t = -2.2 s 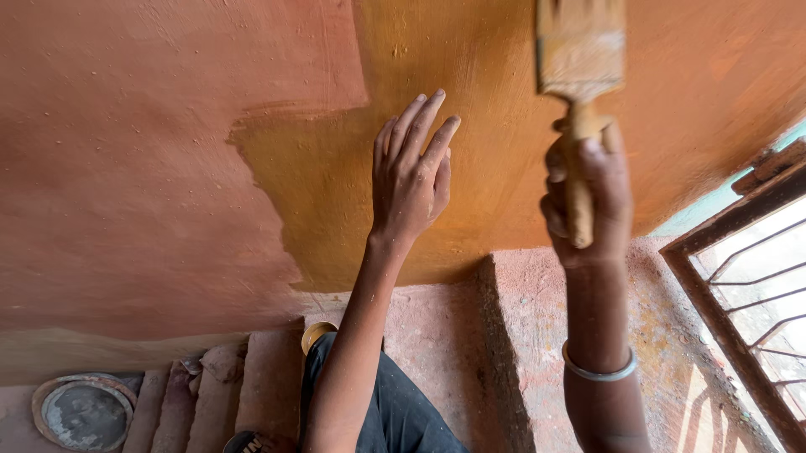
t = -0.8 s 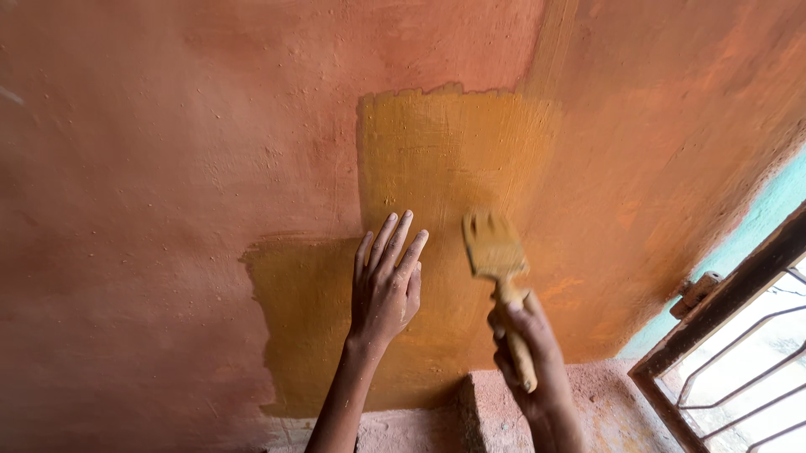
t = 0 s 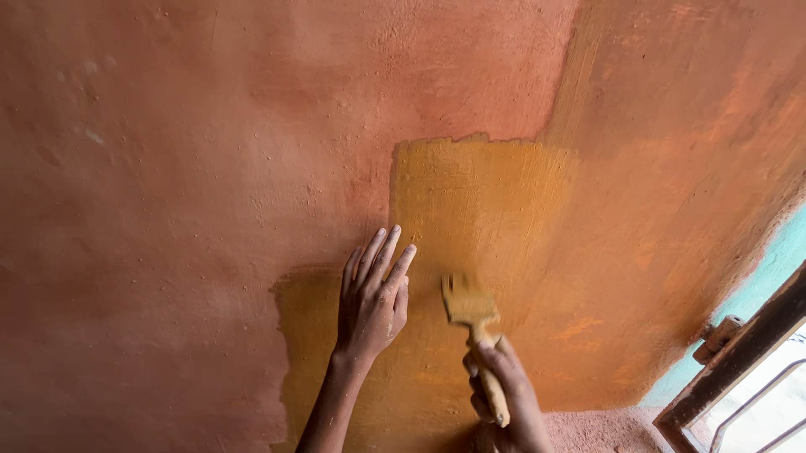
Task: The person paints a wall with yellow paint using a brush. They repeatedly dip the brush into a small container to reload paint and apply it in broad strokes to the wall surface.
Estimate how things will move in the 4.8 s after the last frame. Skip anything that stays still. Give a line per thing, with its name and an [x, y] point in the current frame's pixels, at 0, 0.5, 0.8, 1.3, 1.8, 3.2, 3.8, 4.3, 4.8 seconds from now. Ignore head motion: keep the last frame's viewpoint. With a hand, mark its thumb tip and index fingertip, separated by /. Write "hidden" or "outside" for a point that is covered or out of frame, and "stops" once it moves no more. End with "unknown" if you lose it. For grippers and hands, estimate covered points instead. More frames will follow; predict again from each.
wooden-handled paintbrush: [476, 323] [434, 296] [431, 396] [488, 220] [470, 360] [481, 212] [446, 332] [456, 264] [437, 290]
left hand: [400, 277]/[410, 246] [377, 268]/[384, 237] [384, 267]/[391, 237] [412, 263]/[422, 234] [420, 262]/[430, 231] [408, 259]/[420, 228] [392, 251]/[400, 220] [378, 241]/[383, 207] [375, 233]/[380, 200]
right hand: [483, 352]/[477, 349] [437, 329]/[435, 323] [431, 390]/[426, 390] [493, 252]/[486, 244] [474, 363]/[468, 365] [489, 241]/[478, 230] [453, 343]/[449, 347] [457, 289]/[450, 281] [445, 315]/[437, 308]

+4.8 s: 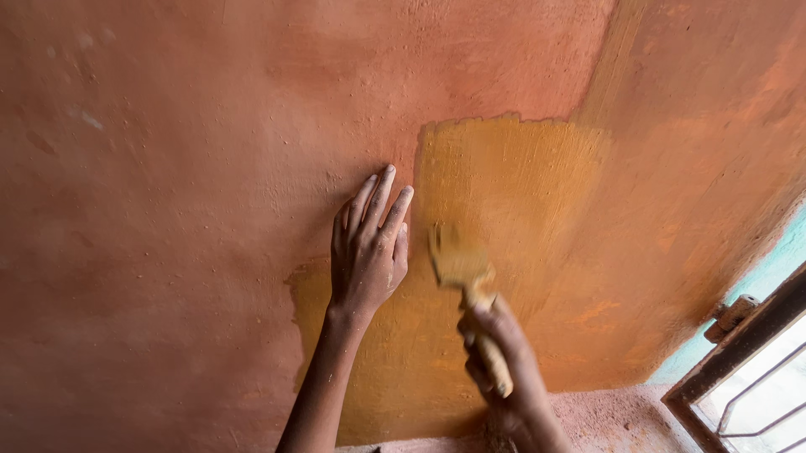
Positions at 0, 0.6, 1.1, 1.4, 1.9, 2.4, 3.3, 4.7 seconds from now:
wooden-handled paintbrush: [469, 286] [444, 374] [500, 245] [459, 369] [490, 294] [479, 398] [505, 350] [432, 410]
left hand: [400, 223]/[404, 187] [404, 229]/[411, 196] [419, 285]/[424, 252] [425, 314]/[424, 281] [428, 326]/[424, 299] [454, 329]/[450, 301] [471, 337]/[467, 309] [402, 348]/[409, 324]
right hand: [480, 313]/[468, 304] [449, 387]/[441, 388] [508, 289]/[494, 275] [463, 388]/[459, 386] [493, 327]/[482, 317] [483, 401]/[482, 411] [511, 374]/[505, 367] [435, 416]/[425, 430]

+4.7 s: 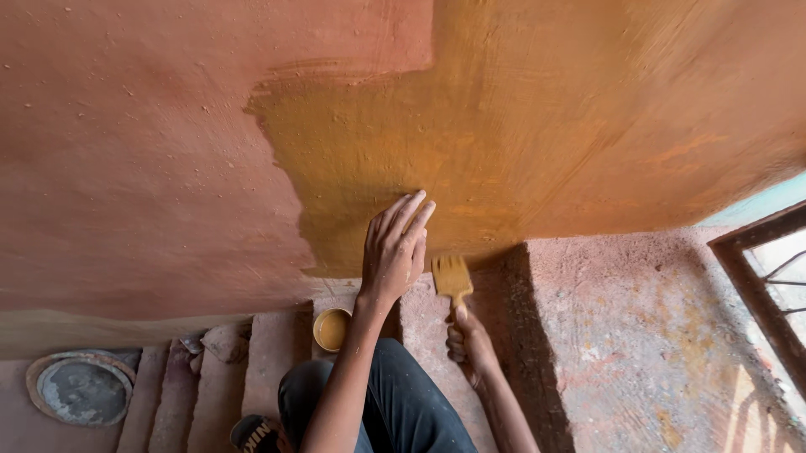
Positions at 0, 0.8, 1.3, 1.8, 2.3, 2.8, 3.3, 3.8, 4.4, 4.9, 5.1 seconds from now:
wooden-handled paintbrush: [456, 296] [436, 269] [414, 292] [407, 220] [380, 248] [349, 295] [369, 236] [398, 247] [419, 269] [429, 301] [448, 266]
left hand: [419, 231]/[428, 201] [393, 245]/[401, 216] [372, 245]/[375, 213] [343, 241]/[341, 208] [323, 249]/[314, 211] [308, 250]/[293, 211] [319, 251]/[308, 212] [337, 254]/[332, 217] [377, 253]/[378, 220] [396, 255]/[399, 221] [401, 253]/[405, 220]
right hand: [458, 303]/[446, 315] [439, 282]/[427, 297] [415, 304]/[405, 312] [412, 258]/[395, 259] [389, 277]/[378, 291] [348, 301]/[342, 311] [371, 270]/[360, 270] [410, 287]/[389, 289] [427, 290]/[410, 299] [429, 308]/[418, 313] [455, 293]/[439, 297]

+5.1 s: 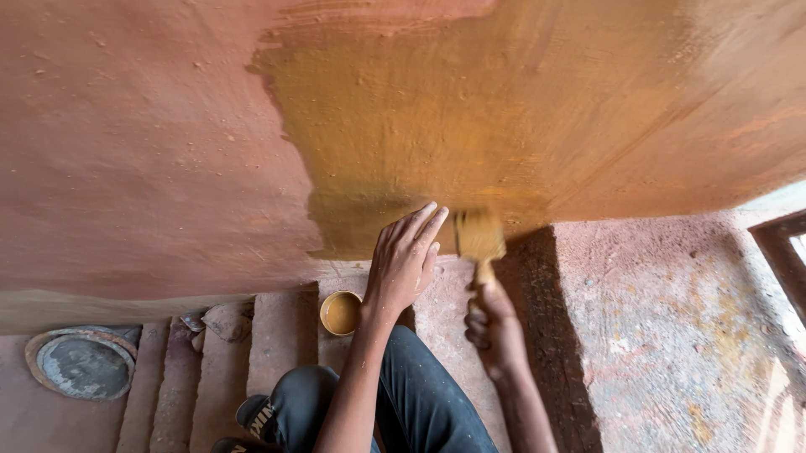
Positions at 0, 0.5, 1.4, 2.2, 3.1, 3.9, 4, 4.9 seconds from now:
wooden-handled paintbrush: [482, 259] [468, 291] [510, 266] [564, 240] [581, 238] [554, 251] [516, 261] [471, 285]
left hand: [432, 244]/[439, 207] [448, 241]/[457, 204] [473, 249]/[487, 215] [491, 250]/[506, 219] [492, 245]/[506, 215] [474, 246]/[487, 214] [474, 246]/[485, 214] [445, 248]/[455, 215]
right hand: [490, 289]/[470, 293] [472, 301]/[457, 306] [516, 290]/[497, 294] [577, 276]/[552, 276] [589, 281]/[561, 276] [558, 287]/[535, 283] [524, 290]/[507, 290] [476, 295]/[460, 303]

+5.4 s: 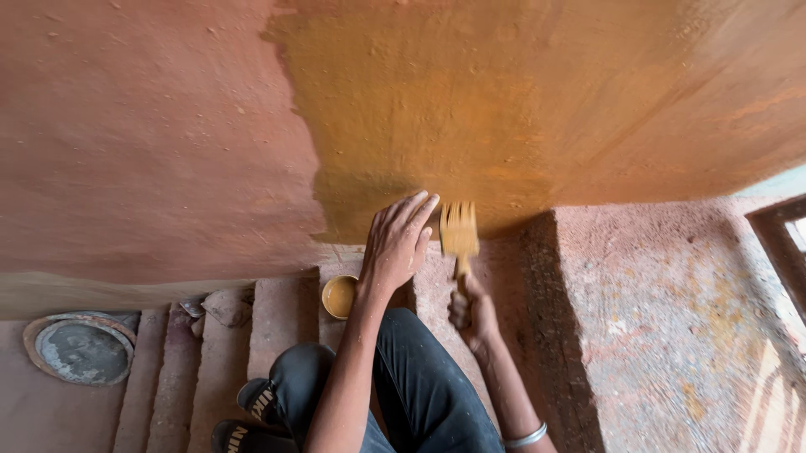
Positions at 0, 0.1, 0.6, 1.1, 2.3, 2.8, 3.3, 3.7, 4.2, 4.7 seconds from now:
wooden-handled paintbrush: [461, 255] [452, 273] [459, 231] [450, 221] [375, 242] [366, 263] [370, 217] [354, 252] [364, 265] [391, 232]
left hand: [425, 228]/[431, 193] [422, 230]/[427, 193] [410, 232]/[413, 194] [384, 224]/[381, 187] [332, 231]/[315, 190] [325, 221]/[310, 188] [316, 223]/[306, 186] [312, 225]/[306, 189] [327, 221]/[318, 183] [333, 223]/[325, 186]
right hand: [468, 275]/[451, 280] [457, 279]/[442, 285] [464, 266]/[450, 265] [460, 266]/[439, 263] [388, 265]/[369, 272] [372, 282]/[358, 287] [379, 259]/[365, 255] [362, 271]/[349, 280] [365, 279]/[352, 281] [394, 268]/[381, 266]

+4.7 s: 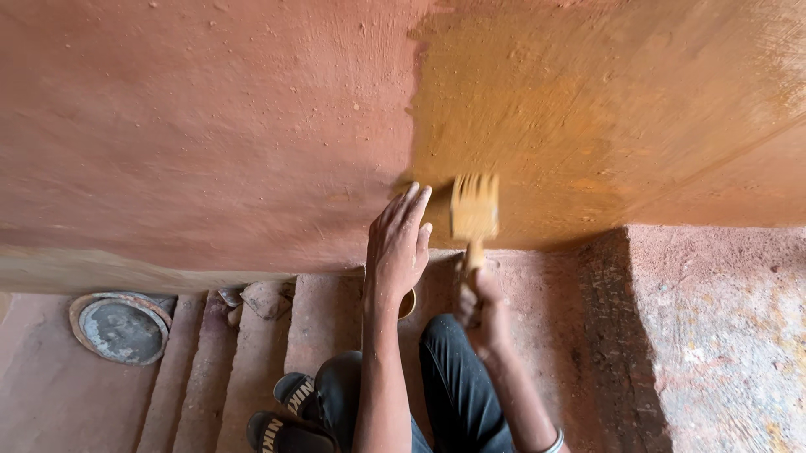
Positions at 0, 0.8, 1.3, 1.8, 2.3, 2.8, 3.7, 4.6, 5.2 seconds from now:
wooden-handled paintbrush: [475, 238] [432, 264] [398, 284] [384, 281] [394, 282] [401, 280] [417, 272] [432, 272] [408, 279]
left hand: [426, 224]/[423, 185] [409, 224]/[404, 186] [362, 300]/[359, 295] [376, 300]/[368, 301] [377, 294]/[372, 294] [378, 298]/[371, 295] [373, 296]/[368, 293] stops
right hand: [476, 275]/[462, 272] [440, 280]/[425, 284] [414, 292]/[418, 291] [387, 275]/[393, 274] [407, 286]/[409, 283] [413, 281]/[410, 279] [436, 269]/[422, 264] [449, 262]/[445, 265] [428, 274]/[422, 267]

